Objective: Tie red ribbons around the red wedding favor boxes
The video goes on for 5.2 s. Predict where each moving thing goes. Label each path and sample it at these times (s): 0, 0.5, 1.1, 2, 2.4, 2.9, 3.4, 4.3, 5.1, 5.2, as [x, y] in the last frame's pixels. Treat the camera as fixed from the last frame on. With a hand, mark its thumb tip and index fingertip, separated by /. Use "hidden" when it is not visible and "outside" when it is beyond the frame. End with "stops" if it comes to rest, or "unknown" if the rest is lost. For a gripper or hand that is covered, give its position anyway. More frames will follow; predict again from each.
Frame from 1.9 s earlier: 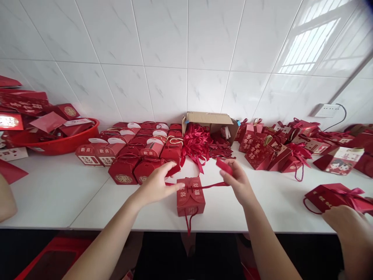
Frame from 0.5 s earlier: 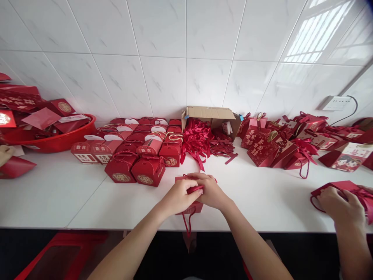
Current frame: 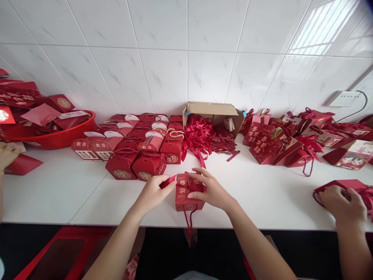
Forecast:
red square favor box: [189, 194] [191, 192] [195, 192] [193, 197] [192, 202] [191, 203] [191, 203] [196, 203] stops
red satin ribbon: [182, 183] [194, 186] [193, 182] [192, 191] [192, 195] [191, 193] [190, 184] [192, 181] [202, 193] [203, 193]
left hand: [178, 182]/[172, 190] [189, 186]/[185, 176] [186, 181]/[187, 180] [151, 195]/[148, 197] [174, 203]/[178, 192] [160, 167]/[161, 168] [188, 154]/[189, 152] [194, 201]/[196, 198] [202, 203]/[198, 195] [195, 194]/[187, 196]
right hand: [188, 196]/[187, 174] [206, 181]/[209, 189] [214, 176]/[218, 187] [223, 193]/[222, 198] [211, 207]/[206, 203] [223, 173]/[220, 175] [209, 155]/[212, 167] [184, 146]/[185, 158] [243, 160]/[240, 165] [249, 168]/[245, 173]

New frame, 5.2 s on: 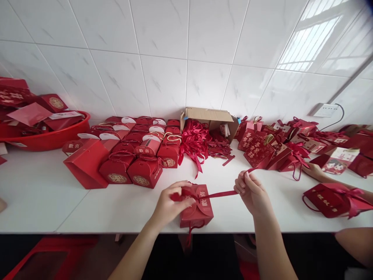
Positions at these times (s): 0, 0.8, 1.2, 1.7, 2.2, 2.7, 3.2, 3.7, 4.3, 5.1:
red square favor box: [196, 207] [195, 207] [188, 202] [192, 209] [191, 205] [190, 208] stops
red satin ribbon: [201, 197] [196, 197] [189, 184] [197, 175] [197, 200] [195, 199] [194, 198] [204, 198] [197, 198] [192, 195]
left hand: [193, 198]/[185, 200] [155, 166]/[158, 170] [194, 144]/[192, 152] [207, 149]/[193, 154] [175, 186]/[167, 185] [178, 198]/[166, 205] [182, 196]/[182, 196] [201, 194]/[200, 200] [202, 177]/[202, 193] [198, 196]/[198, 192]
right hand: [244, 172]/[240, 177] [246, 162]/[241, 166] [213, 148]/[217, 165] [209, 147]/[217, 165] [242, 185]/[246, 199] [231, 186]/[233, 194] [209, 202]/[210, 199] [212, 195]/[215, 207] [198, 201]/[199, 203] [197, 197]/[194, 201]

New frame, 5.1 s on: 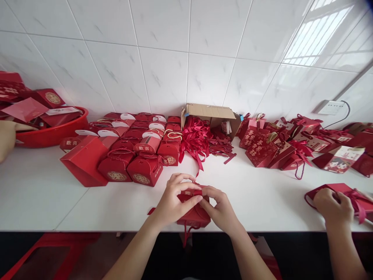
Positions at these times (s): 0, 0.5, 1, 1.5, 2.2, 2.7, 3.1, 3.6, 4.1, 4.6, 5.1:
red satin ribbon: [194, 194] [199, 204] [200, 204] [197, 200] [189, 203] [195, 192] [193, 193] [191, 194] [193, 198] stops
left hand: [199, 196]/[200, 191] [196, 185]/[195, 186] [196, 188]/[196, 188] [180, 193]/[174, 194] [189, 202]/[184, 218] [196, 186]/[197, 180] [188, 195]/[187, 199] [187, 198]/[187, 201] [186, 197]/[188, 200] [191, 198]/[194, 194] [185, 198]/[191, 199]
right hand: [198, 196]/[195, 200] [213, 231]/[214, 220] [197, 194]/[194, 193] [197, 194]/[197, 199] [192, 198]/[187, 197] [192, 196]/[192, 206] [194, 196]/[196, 197] [194, 200]/[191, 194] [197, 198]/[193, 200] [197, 194]/[191, 199] [202, 195]/[194, 186]

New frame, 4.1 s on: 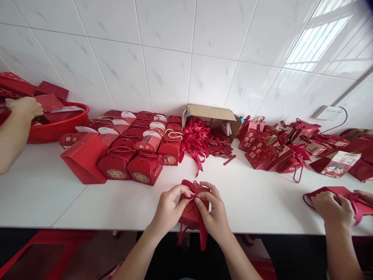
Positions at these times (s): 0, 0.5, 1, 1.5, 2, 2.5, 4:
red satin ribbon: [193, 198] [195, 196] [193, 197] [192, 202] [187, 204] [187, 205] [187, 202]
left hand: [186, 197]/[189, 200] [191, 198]/[194, 194] [185, 198]/[191, 199] [184, 198]/[191, 200] [183, 197]/[189, 201] [180, 191]/[187, 196] [179, 195]/[185, 196]
right hand: [197, 198]/[194, 201] [197, 195]/[191, 199] [202, 195]/[194, 186] [196, 186]/[193, 178] [203, 200]/[186, 202] [200, 205]/[183, 209] [199, 204]/[184, 209]

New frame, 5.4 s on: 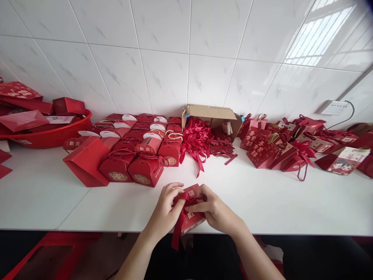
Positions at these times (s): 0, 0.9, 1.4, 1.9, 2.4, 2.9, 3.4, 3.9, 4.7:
red satin ribbon: [185, 203] [184, 203] [183, 203] [185, 200] [187, 200] [192, 202] [188, 201] stops
left hand: [181, 196]/[186, 196] [182, 196]/[184, 195] [181, 192]/[180, 195] [191, 199]/[183, 191] [190, 199]/[185, 193] [190, 199]/[185, 192] [181, 192]/[180, 193] [184, 188]/[184, 190] [184, 184]/[180, 186]
right hand: [199, 206]/[183, 211] [199, 206]/[182, 210] [200, 205]/[182, 209] [199, 205]/[182, 214] [199, 198]/[199, 200] [202, 190]/[205, 192] [194, 198]/[191, 192] [198, 200]/[185, 204] [201, 199]/[205, 196]

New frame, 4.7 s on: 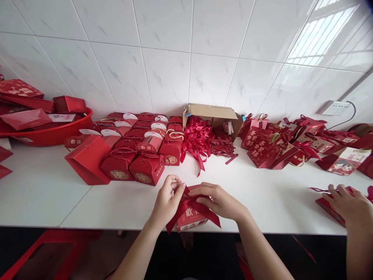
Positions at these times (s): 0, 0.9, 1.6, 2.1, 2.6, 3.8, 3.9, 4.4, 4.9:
red square favor box: [191, 209] [192, 207] [193, 209] [192, 208] [194, 208] [195, 207] [195, 206] [193, 210] [241, 185]
red satin ribbon: [188, 199] [191, 198] [189, 197] [186, 198] [192, 197] [191, 196] [191, 196] [193, 199] [243, 176]
left hand: [185, 183]/[181, 185] [180, 185]/[169, 191] [185, 185]/[179, 181] [185, 181]/[176, 181] unknown
right hand: [202, 198]/[206, 194] [206, 191]/[209, 189] [191, 197]/[190, 197] [192, 202]/[192, 198] [207, 193]/[206, 196] [204, 185]/[204, 193] [204, 184]/[204, 193] [216, 199]/[212, 187] [235, 207]/[248, 188]

